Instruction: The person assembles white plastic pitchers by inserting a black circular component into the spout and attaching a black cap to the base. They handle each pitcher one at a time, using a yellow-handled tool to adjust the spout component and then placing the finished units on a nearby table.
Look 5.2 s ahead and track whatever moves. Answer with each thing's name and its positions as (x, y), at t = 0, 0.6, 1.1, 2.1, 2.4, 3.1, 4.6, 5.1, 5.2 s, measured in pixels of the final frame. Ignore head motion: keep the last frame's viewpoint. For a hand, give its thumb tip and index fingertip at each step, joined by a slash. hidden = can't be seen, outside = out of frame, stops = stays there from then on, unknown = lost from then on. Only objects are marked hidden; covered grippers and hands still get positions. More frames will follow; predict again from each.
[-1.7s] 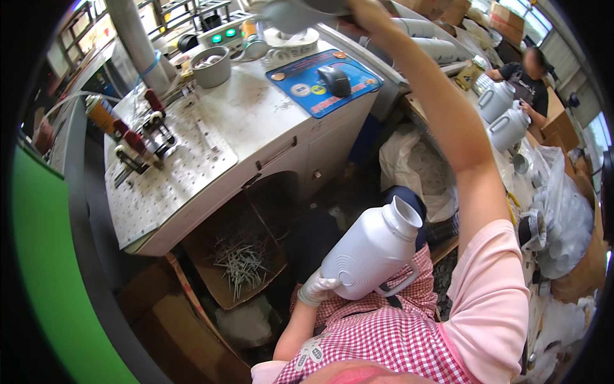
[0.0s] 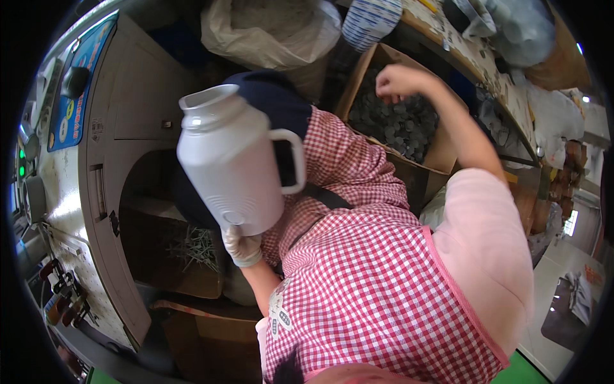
white plastic pitcher: (230, 161) (221, 174) (226, 177) (231, 172) (228, 174) (233, 172) (221, 174) (212, 188) (212, 192)
dark round cap: hidden hidden hidden (268, 176) (264, 185) (266, 185) (222, 198) (216, 194) (217, 193)
yellow-handled knife: hidden hidden hidden outside outside outside hidden (305, 105) (308, 114)
left hand: (234, 226)/(229, 200) (229, 231)/(224, 214) (232, 236)/(226, 214) (254, 212)/(246, 192) (256, 207)/(247, 188) (266, 207)/(252, 190) (226, 202)/(212, 187) (218, 219)/(216, 197) (218, 219)/(218, 196)
right hand: (374, 92)/(379, 95) (388, 107)/(390, 104) (383, 116)/(385, 108) (286, 173)/(265, 160) (267, 182)/(254, 173) (265, 179)/(273, 175) outside (259, 58)/(241, 66) (255, 159)/(231, 162)

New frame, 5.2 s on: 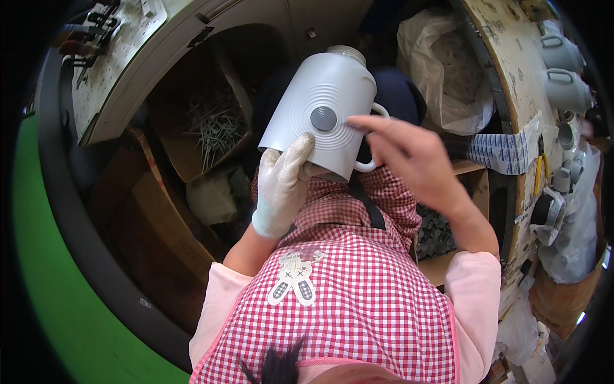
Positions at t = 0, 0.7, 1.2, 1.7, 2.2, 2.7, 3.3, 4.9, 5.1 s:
white plastic pitcher: (321, 113) (317, 110) (333, 117) (352, 93) (59, 95) hidden hidden hidden hidden
white plastic pitcher: hidden hidden hidden hidden hidden hidden hidden (250, 181) (325, 186)
dark round cap: (323, 118) (329, 118) (308, 148) (328, 131) (95, 57) hidden hidden hidden hidden
yellow-handled knife: (451, 161) (422, 212) (410, 149) (431, 142) (504, 117) (533, 108) stops
thin white plastic sprue: hidden hidden hidden hidden hidden hidden hidden (307, 69) (401, 104)
left hand: (304, 135)/(316, 120) (322, 140)/(329, 126) (297, 155)/(302, 137) (257, 110)/(266, 86) (78, 137)/(67, 128) unknown
right hand: (382, 136)/(365, 116) (361, 160)/(335, 124) (434, 69)/(407, 62) (473, 67)/(443, 43) (510, 69)/(524, 72) (460, 84)/(460, 71) (454, 124)/(452, 110) (315, 143)/(294, 90) (375, 179)/(358, 94)

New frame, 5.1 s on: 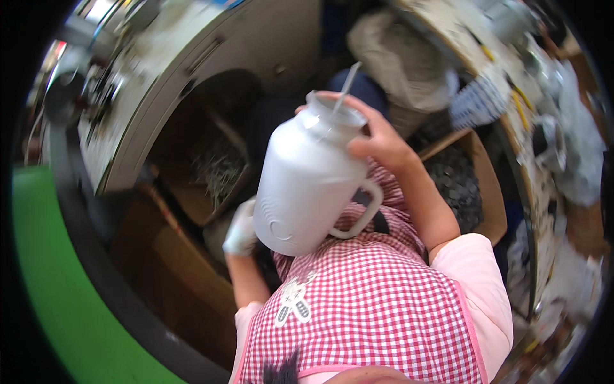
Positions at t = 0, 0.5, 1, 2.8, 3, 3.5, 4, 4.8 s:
white plastic pitcher: (309, 178) (311, 169) (231, 169) (167, 188) (160, 184) (234, 150) (228, 143) (259, 140)
yellow-handled knife: (485, 51) (485, 51) (456, 46) (468, 28) (475, 36) (490, 57) stops
thin white plastic sprue: (346, 86) (274, 159) (223, 215) hidden hidden hidden hidden hidden
left hand: (276, 201)/(283, 195) (299, 175)/(278, 137) (259, 214)/(227, 182) (163, 202)/(132, 209) (153, 205)/(149, 209) (194, 170)/(163, 161) (227, 167)/(162, 145) (314, 178)/(256, 125)
right hand: (342, 150)/(315, 97) (454, 37)/(455, 27) (439, 19)/(424, 21) (462, 29)/(467, 29) (476, 34)/(483, 32) (398, 46)/(403, 50) (407, 54)/(411, 57) (304, 178)/(291, 165)

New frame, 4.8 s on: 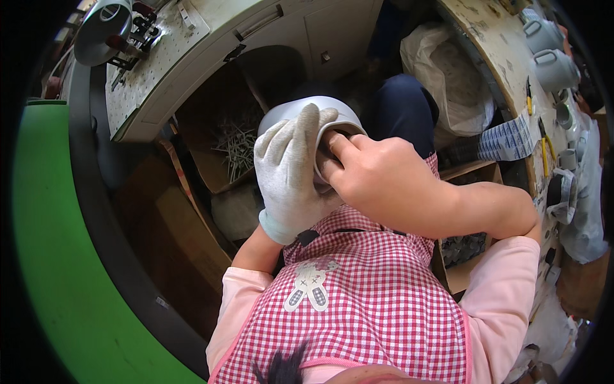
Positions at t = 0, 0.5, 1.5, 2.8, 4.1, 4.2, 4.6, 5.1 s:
white plastic pitcher: (101, 31) (101, 31) (101, 31) hidden outside outside outside hidden
white plastic pitcher: (312, 125) (311, 127) (320, 126) (332, 125) (379, 140) (378, 141) (379, 145) (370, 143)
left hand: (353, 175)/(317, 109) (361, 181)/(341, 117) (364, 185)/(354, 116) (266, 131)/(294, 114) (332, 172)/(354, 151) (331, 174)/(352, 152) (331, 178)/(352, 160) (316, 169)/(333, 153)
right hand: (344, 173)/(335, 157) (369, 176)/(351, 170) (378, 173)/(356, 166) (395, 82)/(387, 74) outside outside outside unknown

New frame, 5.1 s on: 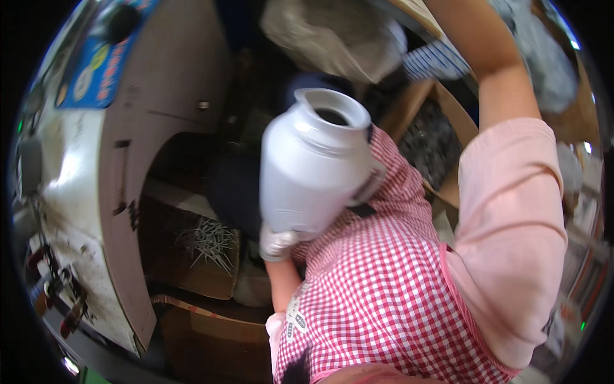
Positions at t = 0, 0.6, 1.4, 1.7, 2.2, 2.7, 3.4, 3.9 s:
white plastic pitcher: (312, 165) (233, 168) (224, 175) (223, 181) (235, 189) (238, 187) (279, 193) (284, 193)
dark round cap: hidden hidden hidden hidden hidden (428, 136) (345, 142) (349, 143)
left hand: (291, 235)/(286, 197) (226, 236)/(220, 200) (221, 244)/(218, 208) (222, 250)/(218, 217) (234, 259)/(228, 221) (239, 256)/(232, 227) (287, 245)/(279, 224) (282, 234)/(279, 206)

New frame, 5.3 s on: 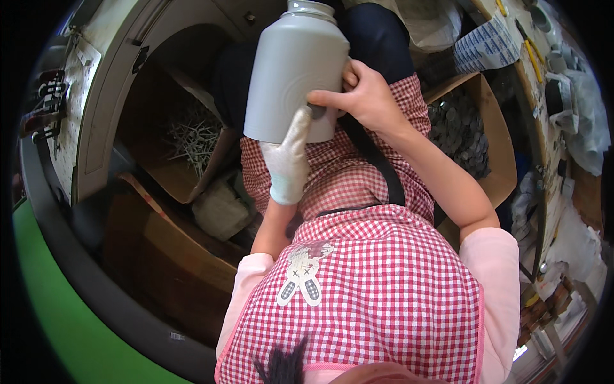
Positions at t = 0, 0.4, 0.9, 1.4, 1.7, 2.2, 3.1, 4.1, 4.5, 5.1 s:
white plastic pitcher: (296, 77) (292, 73) (284, 74) (284, 72) (283, 71) (285, 74) (279, 71) (281, 64) (279, 62) (277, 56)
dark round cap: (316, 108) (305, 100) (280, 97) (287, 95) (293, 99) (300, 102) (289, 97) (277, 94) (279, 94) (273, 86)
yellow-handled knife: (501, 7) (501, 7) (501, 7) (501, 7) (501, 7) (501, 7) (501, 7) (500, 2) (471, 54) (308, 95)
left hand: (306, 111)/(293, 92) (289, 123)/(293, 95) (275, 127)/(269, 99) (278, 130)/(281, 99) (283, 113)/(284, 91) (296, 110)/(281, 85) (285, 112)/(275, 87) (263, 104)/(271, 90) (263, 105)/(274, 90) (259, 101)/(270, 85)
right hand: (311, 95)/(325, 73) (302, 92)/(324, 69) (285, 93)/(320, 67) (287, 88)/(321, 61) (305, 97)/(334, 70) (300, 95)/(331, 67) (297, 97)/(318, 67) (494, 1)/(502, 3) outside (334, 114)/(311, 82)

